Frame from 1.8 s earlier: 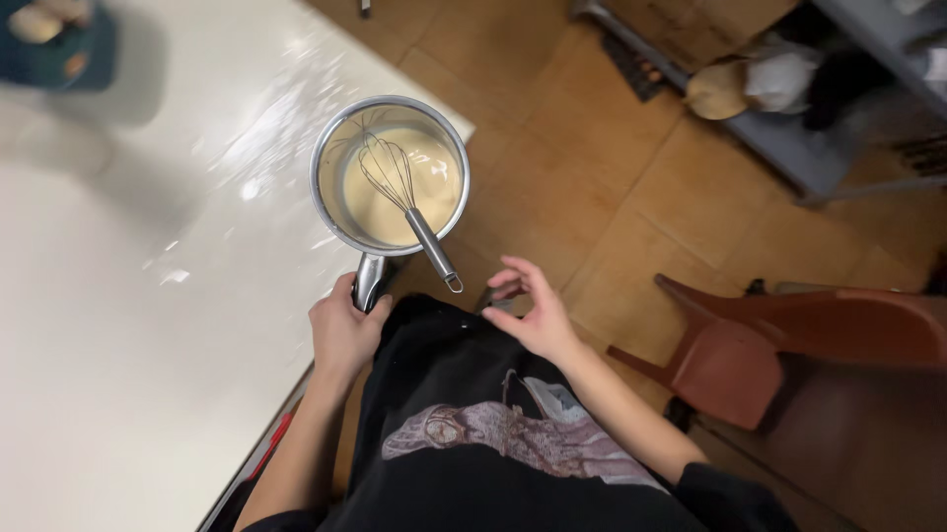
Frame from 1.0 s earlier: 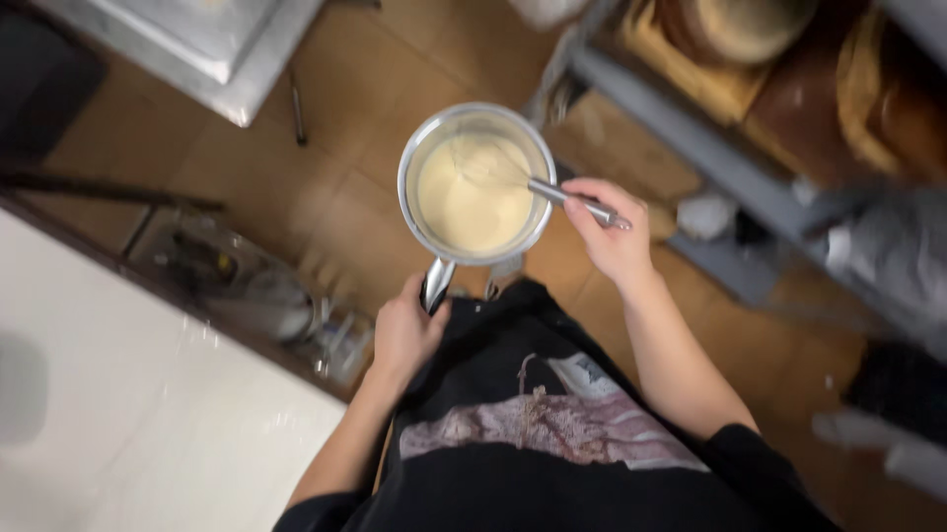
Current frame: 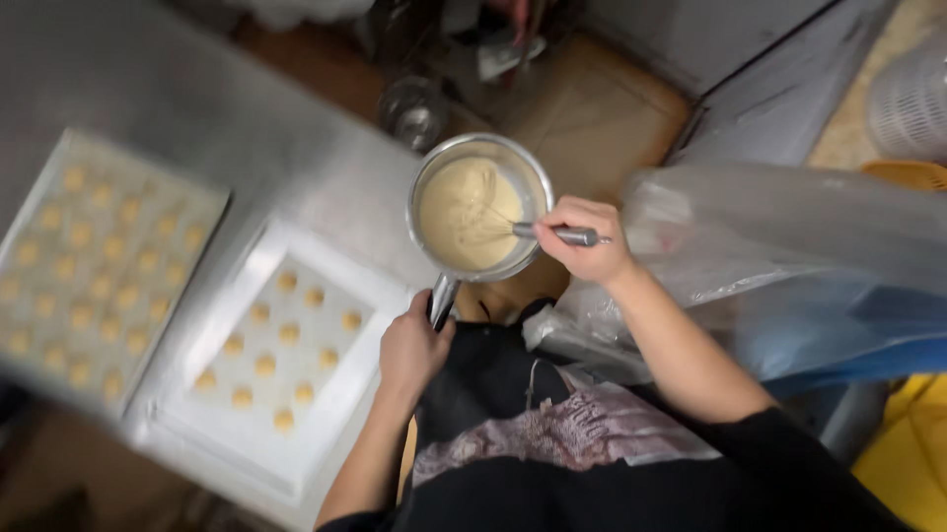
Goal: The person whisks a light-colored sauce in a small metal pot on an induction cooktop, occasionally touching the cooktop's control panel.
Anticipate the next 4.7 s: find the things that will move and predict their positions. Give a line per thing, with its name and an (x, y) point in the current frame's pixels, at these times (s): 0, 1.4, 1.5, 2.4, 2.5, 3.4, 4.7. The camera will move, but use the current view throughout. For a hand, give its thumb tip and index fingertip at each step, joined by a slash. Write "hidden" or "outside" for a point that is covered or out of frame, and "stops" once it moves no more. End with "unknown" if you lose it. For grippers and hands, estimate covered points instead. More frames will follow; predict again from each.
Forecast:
small steel saucepan: (479, 208) outside outside hidden hidden hidden hidden
metal wire whisk: (527, 229) outside outside outside outside outside outside
left hand: (450, 320)/(429, 293) (560, 156)/(532, 140) (565, 125)/(541, 114) outside outside outside (536, 25)/(539, 13)
right hand: (543, 229)/(548, 229) outside outside outside outside outside (604, 55)/outside

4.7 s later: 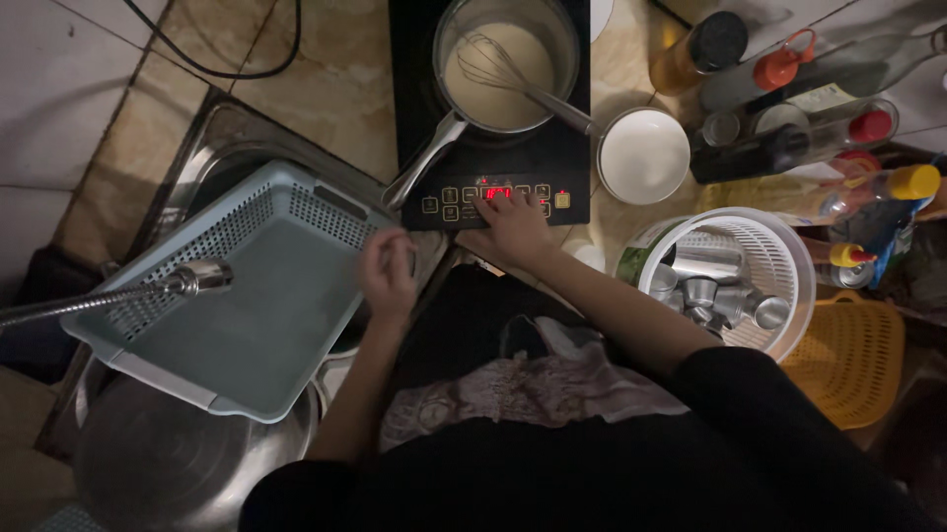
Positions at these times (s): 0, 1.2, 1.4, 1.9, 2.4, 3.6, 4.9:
small steel saucepan: (506, 61) (504, 58) (501, 38) (502, 23) (487, 34) (468, 54) (468, 54)
metal wire whisk: (527, 89) (544, 68) (536, 65) (543, 61) (530, 63) (561, 126) (503, 74)
left hand: (401, 242)/(402, 233) (429, 176)/(412, 133) (429, 169)/(418, 132) (425, 170)/(416, 133) (424, 183)/(416, 140) (421, 368)/(408, 359) (461, 419)/(457, 402)
right hand: (463, 243)/(479, 199) (556, 73)/(558, 55) (550, 77)/(549, 57) (533, 93)/(536, 81) (529, 109)/(534, 90) (566, 98)/(572, 79) (525, 10)/(530, 2)

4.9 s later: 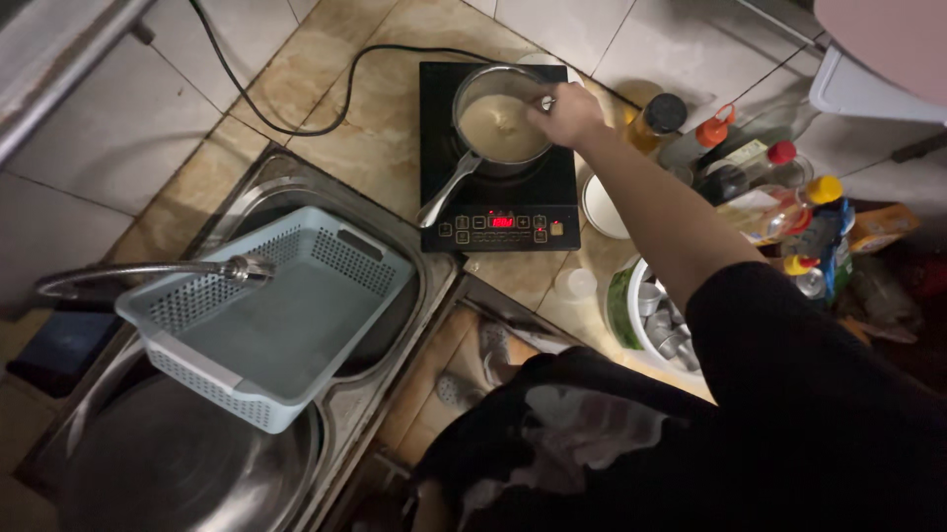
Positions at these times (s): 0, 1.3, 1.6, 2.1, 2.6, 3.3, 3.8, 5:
metal wire whisk: (528, 112) (539, 120) (542, 126) (539, 133) (537, 133) (528, 135) (536, 122) (527, 130)
left hand: (470, 470)/(465, 457) (573, 363)/(595, 372) (573, 361)/(630, 343) (578, 363)/(626, 330) (572, 364)/(620, 336) (577, 354)/(625, 333) (583, 346)/(591, 332) (408, 398)/(406, 413)
right hand: (527, 113)/(530, 111) (541, 124)/(545, 115) (543, 131)/(543, 122) (538, 138)/(541, 132) (534, 128)/(539, 120) (528, 133)/(531, 124) (536, 120)/(537, 114) (526, 129)/(535, 130)

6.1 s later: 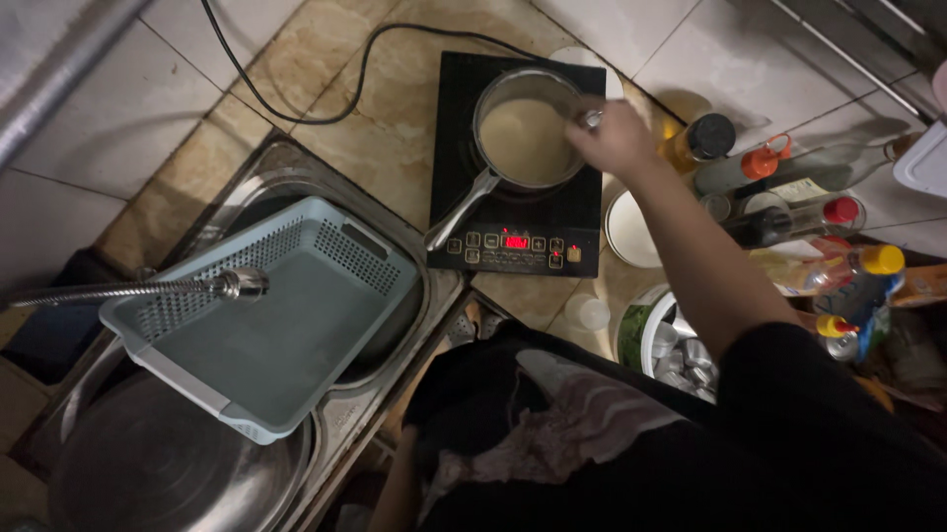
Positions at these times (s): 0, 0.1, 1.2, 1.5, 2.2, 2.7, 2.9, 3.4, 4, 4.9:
metal wire whisk: (568, 124) (565, 137) (533, 119) (533, 103) (527, 95) (526, 88) (524, 92) (532, 93) (541, 122) (524, 96)
left hand: (433, 434)/(427, 437) (432, 434)/(427, 437) (463, 217)/(447, 192) stops
right hand: (561, 134)/(560, 124) (560, 134)/(563, 124) (530, 127)/(528, 126) (539, 110)/(538, 106) (528, 103)/(540, 103) (524, 97)/(539, 99) (525, 96)/(539, 92) (532, 101)/(540, 98) (529, 114)/(544, 106) (523, 103)/(532, 99)

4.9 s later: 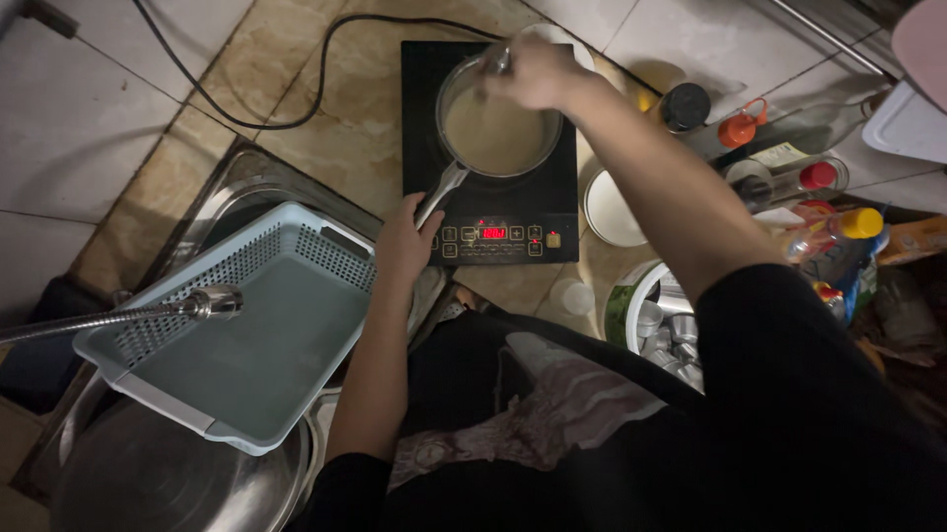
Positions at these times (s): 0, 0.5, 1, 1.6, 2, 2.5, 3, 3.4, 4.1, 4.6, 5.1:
metal wire whisk: (490, 83) (495, 81) (499, 82) (500, 100) (508, 89) (510, 100) (504, 79) (540, 118) (531, 139) (534, 139) (538, 135)
right hand: (490, 91)/(499, 85) (491, 91)/(497, 85) (490, 95)/(502, 85) (491, 91)/(504, 92) (497, 85)/(507, 76) (500, 94)/(516, 94) (505, 87)/(514, 81) (541, 122)/(541, 110) (537, 145)/(536, 133) (537, 153)/(540, 141) (544, 149)/(547, 136)

